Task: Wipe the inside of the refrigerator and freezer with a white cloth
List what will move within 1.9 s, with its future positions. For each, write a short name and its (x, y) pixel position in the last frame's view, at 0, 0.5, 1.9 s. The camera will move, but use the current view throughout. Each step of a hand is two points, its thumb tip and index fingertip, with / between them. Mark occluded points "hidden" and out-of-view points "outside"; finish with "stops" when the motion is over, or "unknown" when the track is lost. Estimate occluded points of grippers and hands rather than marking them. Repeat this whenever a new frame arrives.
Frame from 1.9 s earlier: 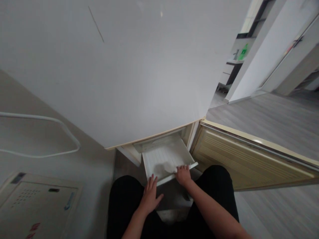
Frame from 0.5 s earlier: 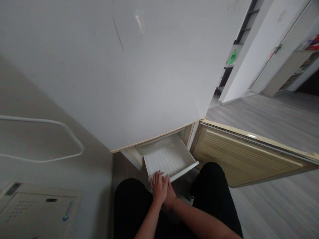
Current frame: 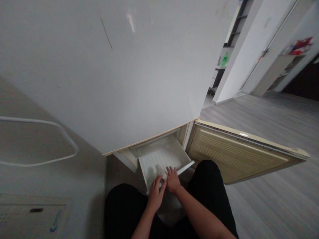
white cloth: (162, 175) (176, 166) (196, 162)
left hand: (164, 183)/(163, 177) (169, 184)/(165, 179) (167, 190)/(165, 178)
right hand: (163, 180)/(161, 173) (175, 177)/(175, 168) (193, 161)/(190, 159)

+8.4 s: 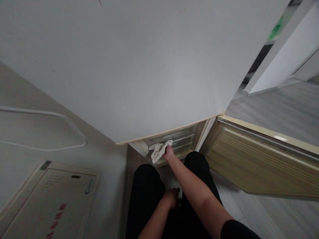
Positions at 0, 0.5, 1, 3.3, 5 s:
white cloth: (159, 151) (210, 155) (196, 179) (187, 179) (188, 180)
short white freezer drawer: (177, 151) (177, 151) (175, 150) (177, 157) (179, 160)
right hand: (163, 145)/(162, 143) (216, 149)/(212, 149) (199, 183)/(199, 184) (189, 180)/(189, 181) (189, 180)/(189, 181)

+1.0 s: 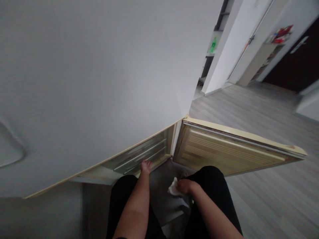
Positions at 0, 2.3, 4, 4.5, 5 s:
white cloth: (174, 188) (166, 192) (166, 192) (167, 191) (159, 168)
short white freezer drawer: (148, 163) (152, 171) (154, 173) (153, 171) (152, 174)
left hand: (146, 157)/(146, 158) (154, 172)/(157, 172) (158, 175)/(161, 176) (158, 175)/(161, 177) (156, 167)/(162, 173)
right hand: (179, 191)/(178, 192) (167, 193)/(169, 192) (168, 192)/(169, 192) (169, 192)/(170, 192) (160, 171)/(160, 173)

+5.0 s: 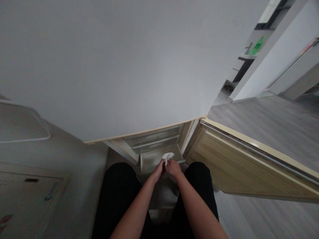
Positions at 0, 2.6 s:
white cloth: (167, 158) (153, 156)
left hand: (164, 156)/(169, 163) (151, 157)/(151, 151)
right hand: (167, 160)/(167, 162) (157, 150)/(158, 152)

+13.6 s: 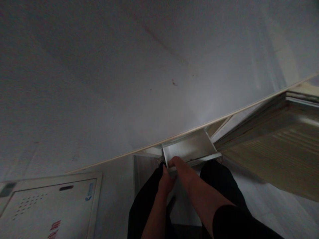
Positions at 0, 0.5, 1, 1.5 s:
left hand: (175, 175)/(164, 165) (175, 175)/(167, 163) (178, 177)/(169, 164) (176, 180)/(170, 163)

